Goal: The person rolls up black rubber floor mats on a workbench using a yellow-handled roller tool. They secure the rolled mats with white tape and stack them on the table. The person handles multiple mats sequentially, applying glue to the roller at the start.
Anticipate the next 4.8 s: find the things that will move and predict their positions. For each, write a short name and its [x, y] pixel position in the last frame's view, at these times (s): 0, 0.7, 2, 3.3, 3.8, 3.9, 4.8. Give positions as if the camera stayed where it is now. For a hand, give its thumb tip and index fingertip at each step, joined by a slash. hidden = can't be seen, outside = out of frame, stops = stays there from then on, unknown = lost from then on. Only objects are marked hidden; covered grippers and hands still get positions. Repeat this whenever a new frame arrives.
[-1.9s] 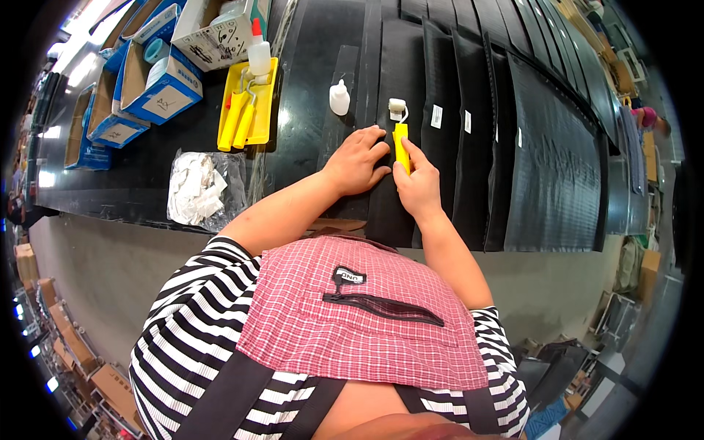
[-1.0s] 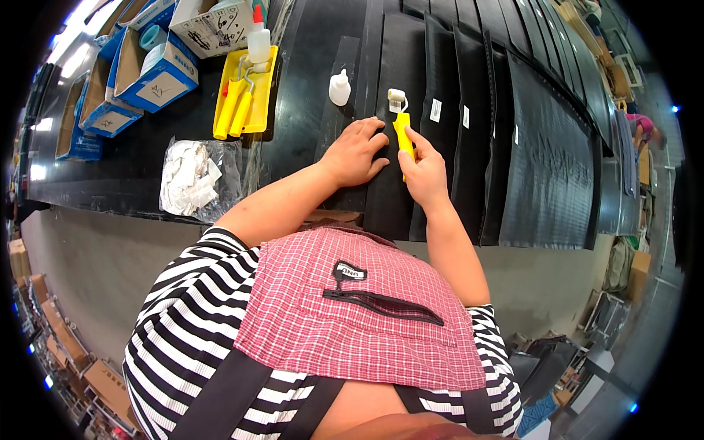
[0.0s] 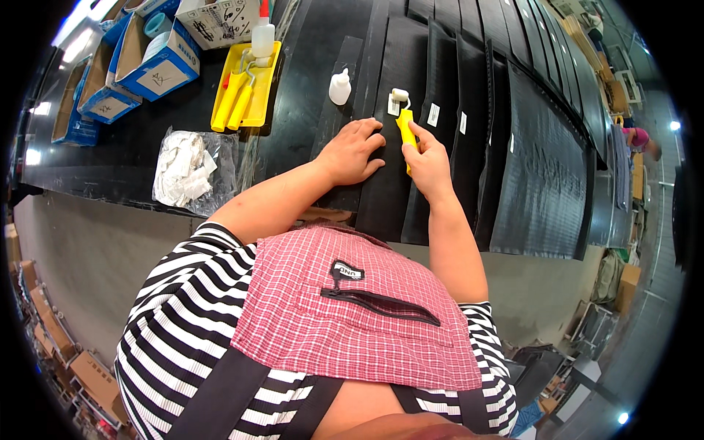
yellow-handled roller: [406, 124] [403, 127] [400, 140] [399, 153] [398, 135] [399, 129] [358, 137]
left hand: [380, 162]/[382, 142] [380, 163]/[382, 142] [379, 162]/[382, 142] [380, 162]/[382, 142] [379, 163]/[382, 143] [378, 162]/[382, 143] [350, 178]/[350, 161]
right hand: [406, 144]/[410, 125] [402, 145]/[407, 128] [398, 166]/[405, 145] [396, 180]/[403, 159] [397, 161]/[403, 142] [397, 153]/[405, 134] [350, 188]/[367, 155]

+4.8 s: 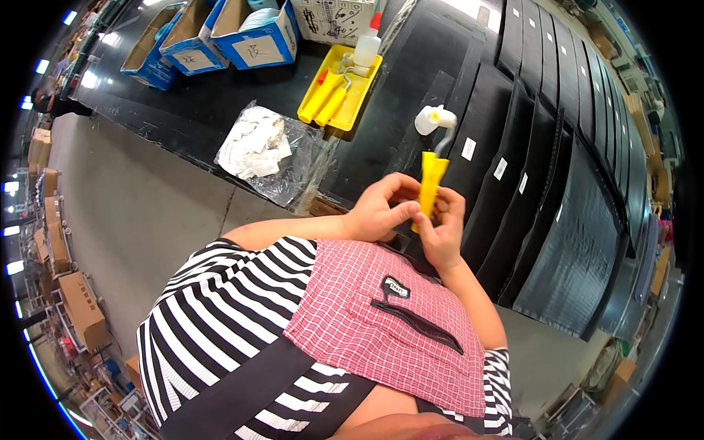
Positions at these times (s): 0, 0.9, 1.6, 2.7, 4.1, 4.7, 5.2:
yellow-handled roller: [432, 170] [346, 106] [345, 113] stops
small white glue bottle: [426, 121] [430, 118] [409, 164] [404, 174] [316, 46] [326, 49] [334, 52]
red bottle cap: hidden hidden hidden [373, 140] hidden hidden [331, 35]
left hand: [416, 206]/[419, 190] [338, 139]/[335, 120] [312, 75]/[320, 67] [368, 132]/[367, 133] [310, 46]/[307, 45] [351, 44]/[359, 33] [339, 168]/[342, 133]
right hand: [412, 214]/[435, 189] [419, 124]/[429, 116] [395, 178]/[401, 161] [397, 180]/[408, 154] [391, 177]/[389, 166] [403, 209]/[400, 198] [417, 249]/[413, 239]

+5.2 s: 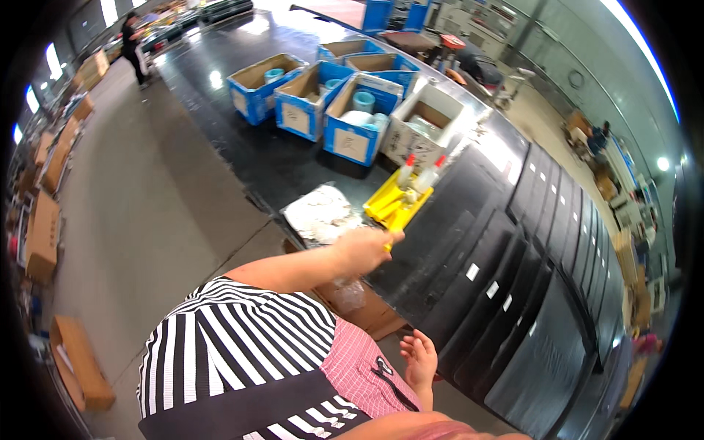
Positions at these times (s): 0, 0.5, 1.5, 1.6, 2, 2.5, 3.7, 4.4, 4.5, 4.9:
white tape roll: hidden hidden hidden hidden hidden [439, 89] [387, 11] [352, 359] [358, 376] outside
left hand: [388, 258]/[398, 234] [327, 269]/[349, 256] [247, 157]/[254, 147] [258, 159]/[266, 146] [257, 170]/[267, 157] [250, 173]/[260, 165] [257, 162]/[264, 151] [282, 289]/[294, 285] [307, 349]/[340, 334] outside/[429, 438]
right hand: [417, 339]/[415, 332] [434, 320]/[434, 314] [378, 80]/[379, 80] [393, 70]/[396, 70] [383, 86]/[388, 89] [452, 87]/[456, 92] [424, 33]/[431, 32] [370, 371]/[372, 378] [376, 381]/[379, 387] outside

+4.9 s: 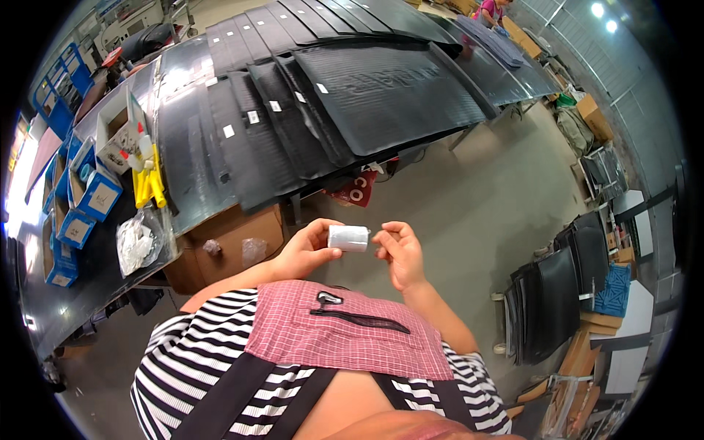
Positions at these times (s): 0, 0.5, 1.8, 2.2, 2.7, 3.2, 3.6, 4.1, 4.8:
white tape roll: [348, 238] [475, 217] [476, 86] [455, 81] [485, 69] [490, 75] [482, 90] [472, 108] [497, 58]
black Welcome mat: [396, 97] [396, 97] [383, 109] [373, 122] [400, 99] [409, 102] [386, 120] [377, 115] [384, 46]
left hand: [341, 253]/[346, 227] [465, 205]/[467, 197] [351, 102]/[339, 105] [392, 103]/[380, 103] [407, 106]/[396, 105] [397, 112]/[387, 110] [340, 144]/[322, 151] [353, 141]/[351, 146] [377, 25]/[372, 30]
right hand: [379, 234]/[381, 225] [469, 215]/[470, 212] [474, 87]/[468, 87] [452, 83]/[451, 86] [481, 70]/[472, 68] [488, 74]/[480, 73] [479, 91]/[473, 92] [469, 109]/[465, 112] [492, 59]/[487, 55]

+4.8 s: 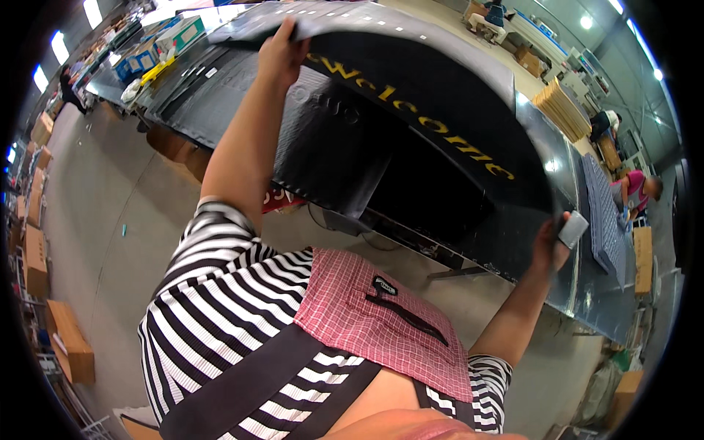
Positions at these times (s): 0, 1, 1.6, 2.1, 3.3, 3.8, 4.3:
white tape roll: [572, 229] hidden [473, 303] [470, 305] [531, 297] [513, 306] hidden
black Welcome mat: [424, 93] [485, 110] [374, 187] [355, 187] [412, 178] [435, 272] [529, 123]
left hand: [288, 19]/[296, 26] outside [256, 111]/[273, 110] [251, 148]/[263, 148] [286, 54]/[294, 57] outside outside
right hand: [568, 226]/[565, 213] [584, 267]/[585, 252] [458, 305]/[461, 298] [453, 305]/[458, 298] [513, 293]/[521, 284] [500, 302]/[497, 291] [467, 264]/[455, 267]

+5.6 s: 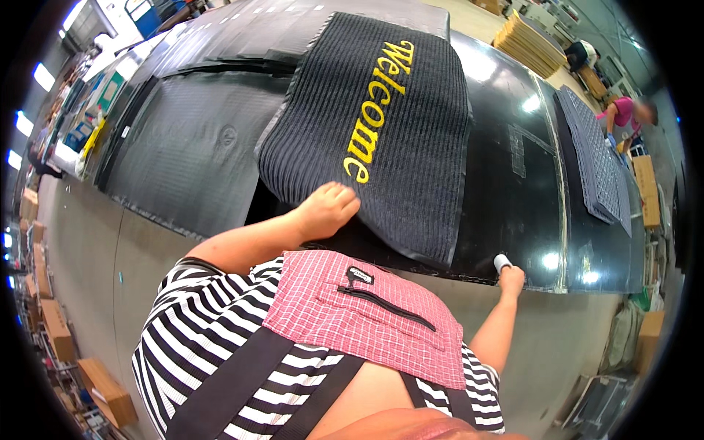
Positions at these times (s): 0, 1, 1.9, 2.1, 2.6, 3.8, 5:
white tape roll: [502, 263] [519, 256] stops
black Welcome mat: [374, 132] [373, 136] [374, 123] [372, 130] [372, 123] [389, 122] [390, 121]
left hand: [345, 213]/[351, 204] [314, 234]/[323, 221] [308, 161]/[306, 151] [310, 165]/[331, 155] [335, 204]/[344, 175] [322, 213]/[336, 199] [322, 213]/[336, 200]
right hand: [505, 262]/[502, 270] [430, 251]/[427, 242] [438, 188]/[442, 180] [434, 191]/[427, 182] [402, 219]/[408, 190] [394, 231]/[395, 212] [394, 231]/[395, 213]

